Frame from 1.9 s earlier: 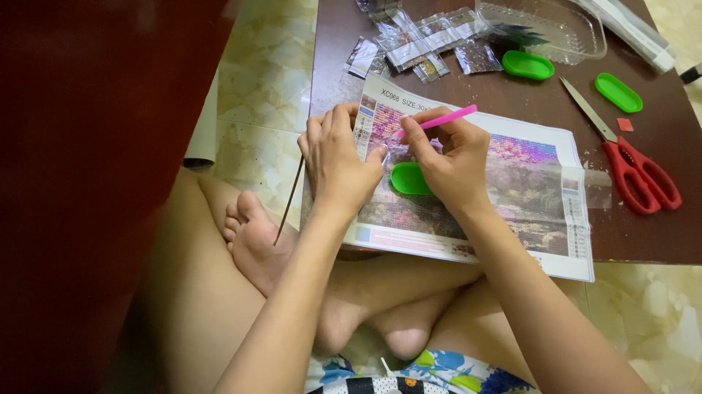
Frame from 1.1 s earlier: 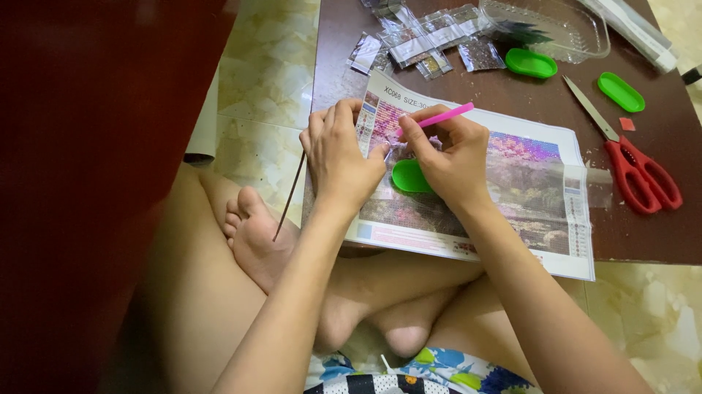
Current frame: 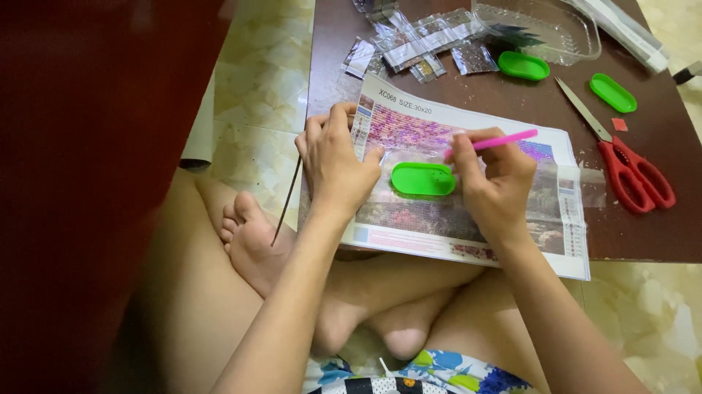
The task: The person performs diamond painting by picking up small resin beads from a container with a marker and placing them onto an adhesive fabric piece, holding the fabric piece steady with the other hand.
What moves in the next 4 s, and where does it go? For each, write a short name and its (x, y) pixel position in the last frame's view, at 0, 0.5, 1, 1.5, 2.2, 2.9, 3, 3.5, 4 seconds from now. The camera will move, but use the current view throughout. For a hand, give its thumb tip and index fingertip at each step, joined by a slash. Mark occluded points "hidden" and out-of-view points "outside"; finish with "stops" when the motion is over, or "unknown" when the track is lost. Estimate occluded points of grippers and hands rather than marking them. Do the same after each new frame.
pink applicator pen: (490, 143) (497, 159) (495, 144) (430, 121) (426, 121) (486, 128) (481, 161) (466, 186) (498, 160)
green oval bead tray: (423, 180) (423, 180) (423, 180) (423, 180) (423, 180) (423, 180) (423, 180) (424, 185) (449, 150)
right hand: (456, 138)/(451, 143) (468, 151)/(461, 162) (463, 135)/(454, 142) (399, 121)/(398, 127) (396, 121)/(395, 128) (457, 120)/(446, 120) (448, 146)/(447, 139) (426, 203)/(437, 160) (441, 171)/(465, 130)

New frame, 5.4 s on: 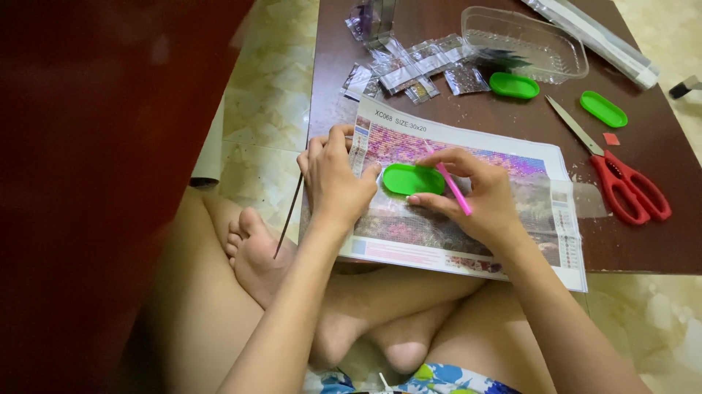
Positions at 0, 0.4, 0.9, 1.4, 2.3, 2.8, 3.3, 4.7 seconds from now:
pink applicator pen: (452, 185) (468, 164) (463, 173) (458, 146) (423, 138) (421, 139) (470, 158) (459, 177)
right hand: (408, 199)/(423, 160) (438, 161)/(434, 155) (440, 165)/(438, 176) (425, 142)/(426, 149) (395, 135)/(396, 142) (394, 137)/(396, 142) (444, 150)/(437, 158) (431, 170)/(430, 180)

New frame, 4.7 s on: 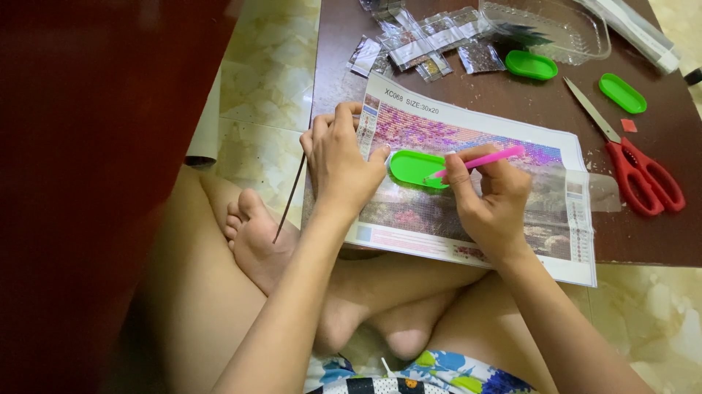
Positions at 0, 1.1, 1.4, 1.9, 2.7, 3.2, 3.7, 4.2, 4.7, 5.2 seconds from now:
pink applicator pen: (477, 163) (483, 160) (463, 123) (447, 121) (442, 124) (437, 127) stops
right hand: (447, 155)/(445, 165) (456, 154)/(450, 162) (431, 117)/(428, 126) (417, 116)/(415, 126) (413, 117)/(412, 129) (410, 120)/(413, 130) stops

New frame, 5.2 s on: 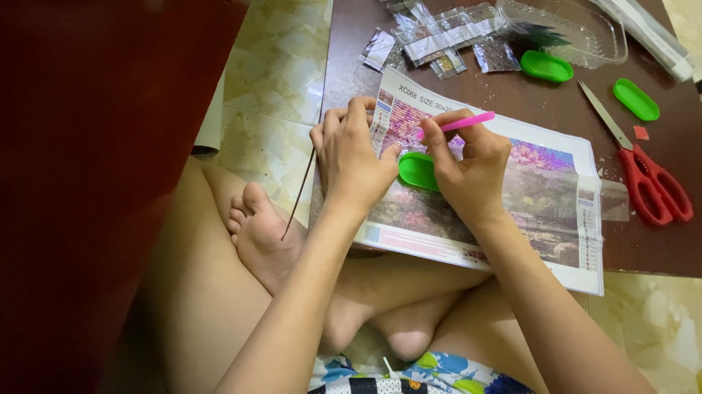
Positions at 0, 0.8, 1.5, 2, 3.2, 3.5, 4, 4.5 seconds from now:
pink applicator pen: (453, 126) (454, 126) (478, 120) (446, 157) (557, 186) (577, 187) (536, 195) (473, 143)
green oval bead tray: (428, 173) (428, 173) (428, 173) (434, 170) (540, 176) (556, 181) (519, 182) (463, 136)
left hand: (397, 148)/(376, 111) (395, 149)/(376, 111) (395, 148)/(376, 109) (401, 149)/(378, 109) (465, 183)/(500, 160) (518, 271)/(534, 230) (452, 140)/(450, 111) (413, 132)/(420, 93)
right hand: (424, 120)/(427, 130) (426, 117)/(427, 128) (449, 107)/(442, 117) (428, 140)/(418, 134) (515, 175)/(540, 161) (533, 174)/(558, 167) (491, 186)/(515, 171) (441, 147)/(449, 129)

